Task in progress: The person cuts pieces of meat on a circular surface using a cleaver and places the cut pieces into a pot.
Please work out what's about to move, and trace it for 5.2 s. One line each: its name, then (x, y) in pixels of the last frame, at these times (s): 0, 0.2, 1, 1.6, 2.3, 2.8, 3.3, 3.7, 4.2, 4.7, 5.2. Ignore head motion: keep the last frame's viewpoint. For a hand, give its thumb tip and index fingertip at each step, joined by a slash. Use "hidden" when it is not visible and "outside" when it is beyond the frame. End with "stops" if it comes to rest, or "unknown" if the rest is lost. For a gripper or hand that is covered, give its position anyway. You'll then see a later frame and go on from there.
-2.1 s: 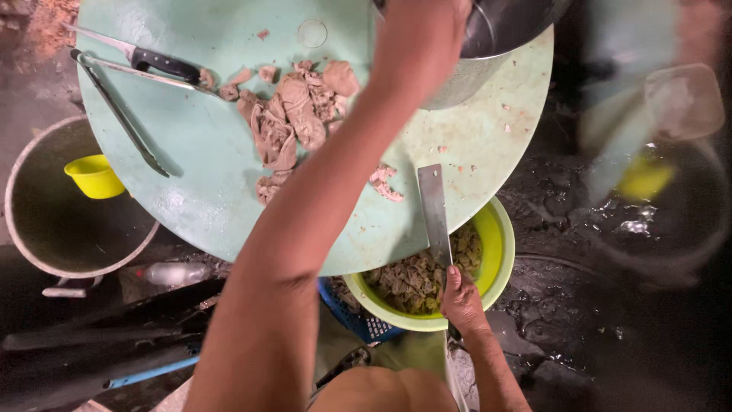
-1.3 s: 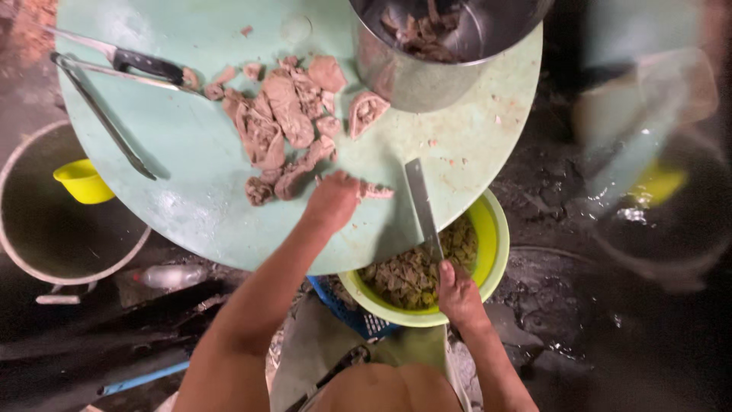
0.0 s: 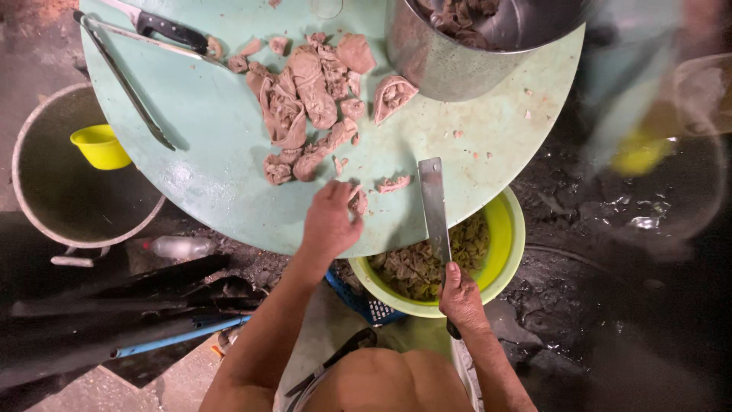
steel cleaver with black handle: (436, 223) (437, 222) (436, 224) (440, 218) (446, 219) (407, 222) (399, 197) (386, 196) (395, 227) (389, 225) (382, 211)
thin meat scraps: (359, 200) (394, 181) (377, 189) hidden hidden hidden hidden hidden hidden hidden hidden
long meat strip: (325, 149) (325, 149) (325, 149) (325, 149) (384, 171) (378, 193) (379, 191) (373, 188) (370, 188) (363, 202) (358, 203)
left hand: (352, 212)/(348, 192) (361, 206)/(363, 187) (379, 207)/(379, 206) (339, 283)/(341, 267) (360, 193)/(367, 176) (373, 210)/(375, 195) (371, 201)/(377, 191) (368, 201)/(372, 194) (366, 201)/(367, 198) (356, 223)/(354, 211) (348, 235)/(345, 214)
right hand: (451, 261)/(444, 280) (453, 261)/(443, 281) (455, 261)/(448, 293) (460, 259)/(454, 280) (461, 259)/(455, 277) (431, 268)/(432, 274) (421, 241)/(421, 245) (412, 236)/(412, 241) (421, 263)/(423, 266) (422, 269)/(423, 267) (412, 254)/(413, 258)

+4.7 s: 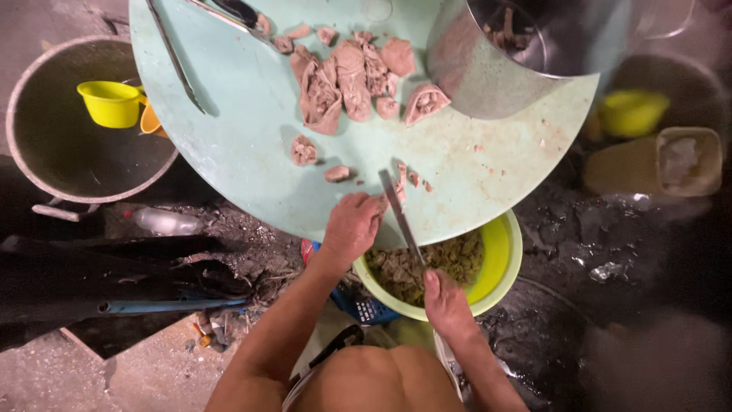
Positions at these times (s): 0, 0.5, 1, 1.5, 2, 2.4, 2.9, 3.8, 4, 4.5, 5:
steel cleaver with black handle: (404, 227) (400, 212) (385, 201) (376, 231) (380, 247) (365, 216) (367, 240) (444, 224) (442, 223) (467, 178) (589, 137)
triangular meat piece: (426, 102) (426, 102) (426, 102) (426, 102) (426, 102) (426, 102) (426, 102) (426, 102) (426, 102) (426, 102) (421, 127)
long meat strip: (387, 199) (383, 199) (372, 207) (369, 205) (369, 207) (364, 203) (374, 200) hidden hidden hidden hidden
left hand: (378, 218)/(379, 205) (368, 227)/(370, 207) (360, 222)/(367, 212) (355, 224)/(362, 213) (352, 222)/(351, 217) (350, 221)/(350, 216) (340, 228)/(342, 222) (418, 197)/(425, 171) (420, 188)/(418, 185) (464, 107)/(460, 103) (477, 60)/(472, 54)
right hand: (430, 273)/(429, 272) (424, 257)/(421, 261) (409, 242)/(408, 246) (401, 269)/(403, 273) (411, 290)/(413, 295) (389, 254)/(392, 257) (393, 276)/(395, 278) (460, 263)/(445, 293) (465, 257)/(446, 289) (488, 222)/(457, 265) (590, 211)/(540, 244)

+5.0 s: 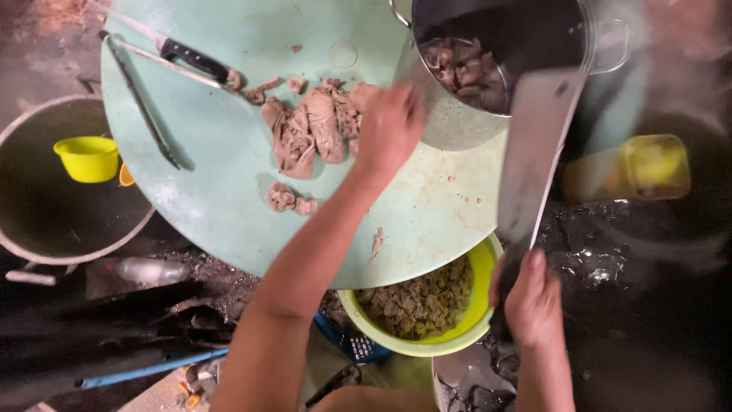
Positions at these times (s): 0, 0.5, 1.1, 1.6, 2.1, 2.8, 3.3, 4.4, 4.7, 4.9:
steel cleaver with black handle: (532, 177) (424, 249) (385, 233) (369, 210) (379, 252) (371, 252) (377, 254) (365, 242) (363, 259) (347, 227)
triangular meat piece: (381, 159) (378, 187) (360, 219) (361, 224) (363, 219) (356, 219) (356, 229) (347, 226) stops
left hand: (419, 102)/(414, 97) (376, 184)/(378, 185) (363, 227)/(361, 215) (348, 225)/(359, 216) (352, 225)/(355, 218) (342, 226)/(345, 223) (338, 232)/(339, 213) (333, 237)/(332, 228) (334, 239)/(335, 233) (329, 241)/(333, 234)
right hand: (539, 256)/(499, 285) (442, 305)/(432, 319) (407, 275)/(406, 279) (394, 252)/(393, 257) (400, 292)/(399, 295) (398, 301)/(398, 304) (400, 305)/(400, 307) (391, 291)/(389, 294) (389, 298)/(389, 300) (376, 270)/(376, 272)

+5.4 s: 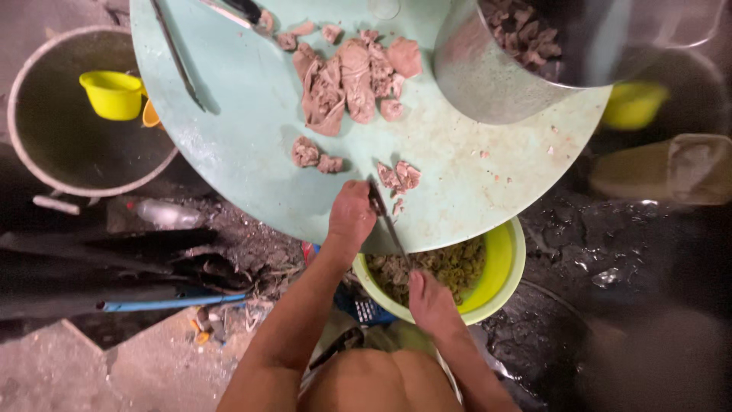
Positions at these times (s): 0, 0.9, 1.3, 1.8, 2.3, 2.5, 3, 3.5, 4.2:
steel cleaver with black handle: (391, 229) (379, 222) (383, 209) (476, 236) (426, 230) (427, 225) (428, 231) (430, 232) (435, 234)
triangular meat piece: (377, 197) (370, 194) (396, 183) hidden hidden hidden hidden hidden hidden
round meat lump: (305, 151) (305, 151) (305, 151) (305, 151) (305, 151) (305, 151) (305, 151) (328, 184) hidden
small oblong meat piece: (331, 164) (331, 164) (331, 164) (331, 164) (331, 164) (331, 164) (331, 164) (347, 174) hidden
left hand: (367, 199)/(370, 190) (358, 201)/(361, 198) (359, 192)/(362, 184) (402, 206)/(401, 202) (341, 268)/(345, 256) (331, 266)/(335, 257) (295, 184)/(294, 151) (340, 197)/(337, 177) (289, 92)/(273, 81)
right hand: (413, 271)/(413, 273) (404, 260)/(405, 264) (410, 248)/(405, 249) (488, 285)/(471, 313) (446, 268)/(436, 301) (447, 266)/(437, 298) (449, 272)/(442, 308) (450, 271)/(441, 305) (456, 275)/(446, 302)

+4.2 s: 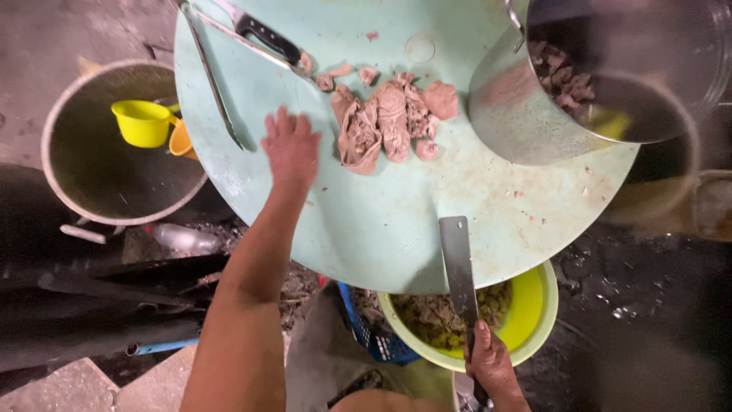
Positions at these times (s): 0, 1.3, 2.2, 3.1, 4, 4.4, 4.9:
steel cleaver with black handle: (460, 278) (450, 265) (446, 268) (423, 243) (399, 204) (422, 243) (392, 236)
large folded meat piece: (358, 136) (394, 255) (384, 234) (387, 226) (393, 220) (383, 229) (387, 224)
left hand: (322, 137)/(309, 127) (369, 268)/(375, 262) (371, 217)/(368, 216) (381, 212)/(381, 195) (394, 237)/(382, 202) (365, 257)/(366, 236) (372, 260)/(375, 243)
right hand: (482, 323)/(470, 350) (468, 323)/(458, 342) (469, 324)/(457, 348) (448, 296)/(441, 306) (427, 239)/(424, 252) (448, 298)/(445, 303) (425, 278)/(424, 279)

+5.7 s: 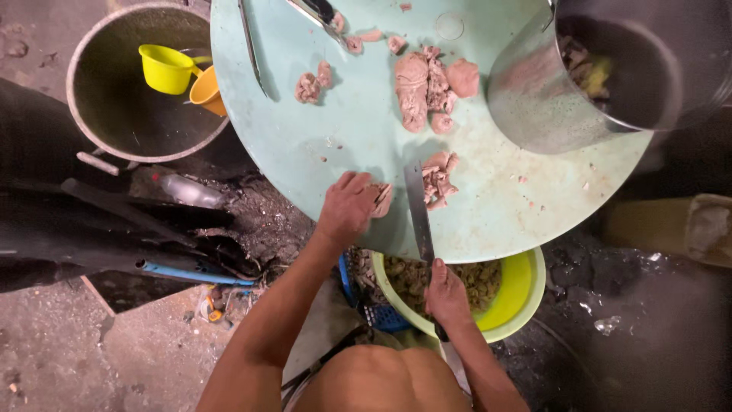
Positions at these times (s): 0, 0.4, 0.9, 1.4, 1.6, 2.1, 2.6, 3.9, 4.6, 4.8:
steel cleaver with black handle: (420, 220) (410, 226) (410, 224) (408, 207) (396, 191) (402, 221) (385, 189) (383, 198) (398, 235) (398, 238)
left hand: (370, 200)/(374, 193) (392, 198)/(391, 191) (387, 199)/(389, 190) (383, 200)/(387, 195) (384, 202)/(385, 199) (387, 207)/(388, 204) (385, 207)/(386, 198) (379, 206)/(379, 194) (371, 203)/(374, 196) (373, 204)/(374, 198)
right hand: (437, 257)/(425, 285) (429, 270)/(424, 278) (432, 262)/(434, 269) (434, 241)/(429, 248) (425, 228)/(420, 237) (432, 267)/(430, 276) (409, 227)/(413, 236) (409, 239)/(408, 247) (428, 283)/(423, 285) (422, 285)/(420, 286)

